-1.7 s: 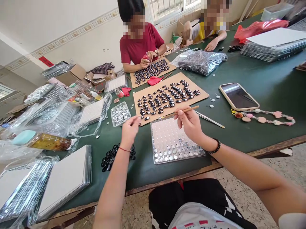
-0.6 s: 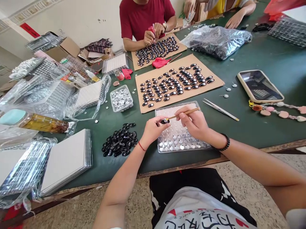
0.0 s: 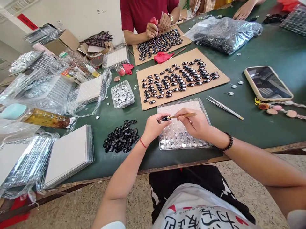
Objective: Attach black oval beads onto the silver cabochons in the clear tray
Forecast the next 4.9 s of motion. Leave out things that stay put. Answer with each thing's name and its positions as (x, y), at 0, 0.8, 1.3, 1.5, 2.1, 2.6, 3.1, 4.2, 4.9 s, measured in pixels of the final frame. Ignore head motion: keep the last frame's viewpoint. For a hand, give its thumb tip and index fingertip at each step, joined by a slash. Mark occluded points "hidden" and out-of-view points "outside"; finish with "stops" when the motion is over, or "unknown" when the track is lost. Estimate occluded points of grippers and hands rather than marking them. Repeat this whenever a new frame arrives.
wooden wax-tipped picker stick: (182, 116) (193, 98) (194, 98) (191, 98) (190, 102) (178, 118) (178, 119) (192, 106) (190, 110)
black oval bead: (165, 118) (162, 102) hidden hidden hidden hidden hidden hidden hidden
black oval bead: hidden hidden hidden hidden hidden (151, 118) (153, 120) (152, 112) (159, 116)
silver cabochon: hidden hidden hidden hidden hidden hidden (162, 125) (167, 112) (167, 116)
left hand: (171, 121)/(170, 116) (167, 100)/(168, 99) (161, 68)/(160, 68) (164, 66)/(162, 66) (153, 110)/(152, 106) (154, 112)/(154, 108) (158, 116)/(157, 110) (157, 114)/(155, 108) (166, 115)/(164, 125)
right hand: (180, 117)/(176, 118) (198, 90)/(194, 97) (197, 89)/(191, 98) (197, 88)/(191, 96) (194, 94)/(190, 101) (175, 117)/(175, 122) (176, 121)/(173, 123) (191, 106)/(185, 109) (186, 110)/(183, 113)

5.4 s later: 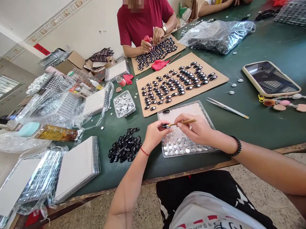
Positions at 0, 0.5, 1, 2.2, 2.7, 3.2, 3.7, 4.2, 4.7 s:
wooden wax-tipped picker stick: (182, 123) (181, 125) (182, 117) (190, 100) (189, 120) (190, 111) (202, 101) (184, 123) (182, 123)
black oval bead: (165, 126) (166, 127) (165, 127) (155, 102) hidden hidden hidden hidden hidden
black oval bead: (166, 111) (166, 111) (166, 111) (166, 111) (162, 114) (162, 128) (161, 128) stops
silver cabochon: hidden hidden hidden hidden hidden (173, 121) (175, 112) (171, 125) (167, 125)
left hand: (173, 130)/(170, 125) (173, 130)/(171, 124) (171, 128)/(169, 126) (162, 100)/(161, 99) (163, 114)/(164, 113) (171, 125)/(172, 124) (143, 112)/(146, 110) (172, 129)/(177, 122) (166, 124)/(169, 126)
right hand: (179, 125)/(176, 126) (179, 128)/(175, 127) (180, 116)/(179, 120) (188, 94)/(188, 100) (182, 122)/(192, 125) (187, 109)/(184, 117) (203, 98)/(194, 104) (180, 126)/(176, 128) (180, 125)/(177, 127)

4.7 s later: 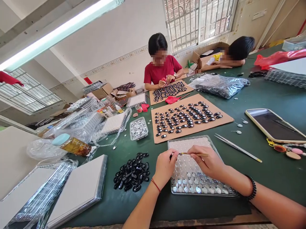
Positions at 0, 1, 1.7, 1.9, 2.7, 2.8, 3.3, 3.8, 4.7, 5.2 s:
wooden wax-tipped picker stick: (194, 154) (199, 155) (198, 160) (197, 160) (207, 136) (206, 138) (205, 138) (212, 136) (203, 152) (214, 147)
black oval bead: (171, 156) (177, 154) (180, 156) (180, 156) (179, 145) (173, 129) hidden hidden hidden hidden
left hand: (178, 152)/(181, 156) (185, 159)/(182, 153) (186, 160)/(185, 155) (186, 160)/(186, 155) (178, 141)/(179, 141) (172, 126)/(173, 125) (164, 108)/(163, 109) (167, 121)/(166, 118) (185, 162)/(188, 158) (145, 139)/(138, 129)
right hand: (192, 156)/(189, 157) (196, 157)/(191, 156) (193, 160)/(191, 162) (193, 161)/(192, 163) (209, 128)/(206, 136) (207, 129)/(204, 138) (207, 129)/(201, 139) (209, 130)/(207, 138) (197, 155)/(193, 158) (208, 146)/(202, 148)

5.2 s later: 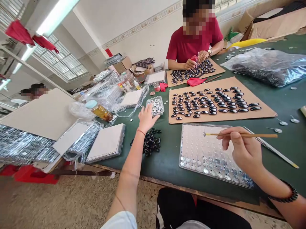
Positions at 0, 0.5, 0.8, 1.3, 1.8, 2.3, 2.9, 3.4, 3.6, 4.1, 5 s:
wooden wax-tipped picker stick: (240, 135) (236, 137) (235, 137) (234, 133) (234, 133) (232, 133) (230, 134) (234, 134) (235, 134) (223, 139) (219, 142)
handful of black oval beads: hidden hidden (176, 130) (188, 142) (189, 141) (190, 144) (190, 144) (190, 145) (189, 149) (191, 142) (191, 141)
silver cabochon: (205, 134) (203, 138) (203, 138) (205, 133) (207, 133) (207, 134) (206, 135) (209, 129) (208, 126) (205, 138) (204, 138)
left hand: (160, 116)/(153, 105) (164, 129)/(162, 132) (175, 117)/(179, 121) (196, 131)/(199, 132) (197, 132)/(199, 130) (199, 135)/(199, 135) (199, 136)/(198, 131) (200, 138)/(201, 132) (202, 139)/(203, 136) (204, 145)/(204, 140) (204, 142)/(204, 136)
right hand: (233, 132)/(223, 134) (227, 136)/(218, 137) (227, 136)/(218, 137) (228, 131)/(219, 134) (228, 131)/(221, 136) (225, 132)/(219, 137) (225, 131)/(219, 137) (227, 133)/(219, 133) (228, 132)/(222, 129) (217, 140)/(211, 139) (212, 142)/(209, 142)

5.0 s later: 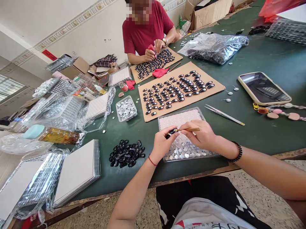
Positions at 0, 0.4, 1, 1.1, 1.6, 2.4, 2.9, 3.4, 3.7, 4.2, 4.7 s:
wooden wax-tipped picker stick: (188, 130) (188, 131) (194, 107) (203, 98) (205, 105) (208, 109) (210, 130) (188, 103) (197, 112) (196, 116) (193, 108)
handful of black oval beads: (167, 136) (168, 136) hidden hidden hidden hidden (157, 128) (165, 132) hidden hidden hidden
black oval bead: (173, 132) (173, 132) (168, 120) (167, 104) hidden hidden hidden hidden hidden hidden hidden
silver cabochon: hidden hidden hidden hidden hidden hidden hidden (169, 109) (176, 121) (179, 121) (184, 114)
left hand: (178, 133)/(178, 127) (178, 133)/(178, 127) (173, 121)/(171, 117) (169, 102)/(170, 102) (178, 63)/(177, 64) (156, 81)/(159, 80) (161, 117)/(159, 115) (168, 118)/(171, 122) (174, 122)/(174, 124) (182, 125)/(180, 123) (177, 123)/(176, 120)
right hand: (183, 132)/(181, 132) (183, 133)/(181, 133) (196, 99)/(192, 108) (200, 97)/(196, 106) (203, 103)/(202, 112) (205, 108)/(206, 116) (205, 132)/(207, 137) (187, 107)/(185, 107) (195, 114)/(191, 116) (192, 117)/(189, 119) (196, 101)/(194, 106)

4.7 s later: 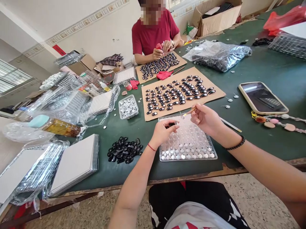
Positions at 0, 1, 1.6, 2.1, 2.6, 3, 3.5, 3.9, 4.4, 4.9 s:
wooden wax-tipped picker stick: (192, 111) (189, 121) (188, 123) (197, 107) (199, 106) (206, 99) (209, 100) (184, 132) (189, 118) (185, 124)
handful of black oval beads: hidden hidden hidden hidden hidden hidden (158, 103) (155, 131) (157, 135) (159, 140)
silver cabochon: (183, 116) (176, 124) hidden hidden hidden hidden hidden hidden hidden hidden
silver cabochon: hidden hidden hidden hidden hidden hidden hidden (182, 145) (173, 120) (166, 123)
left hand: (176, 124)/(175, 122) (180, 129)/(179, 124) (180, 127)/(179, 123) (179, 123)/(178, 121) (179, 77)/(178, 78) (182, 74)/(180, 74) (162, 94)/(160, 89) (158, 116)/(162, 119) (165, 122)/(166, 122) (167, 123)/(172, 128)
right hand: (196, 104)/(194, 109) (187, 123)/(183, 124) (185, 125)/(183, 126) (197, 104)/(194, 109) (200, 100)/(197, 107) (212, 93)/(204, 100) (210, 96)/(205, 102) (181, 133)/(184, 136) (187, 119)/(184, 120) (185, 129)/(179, 128)

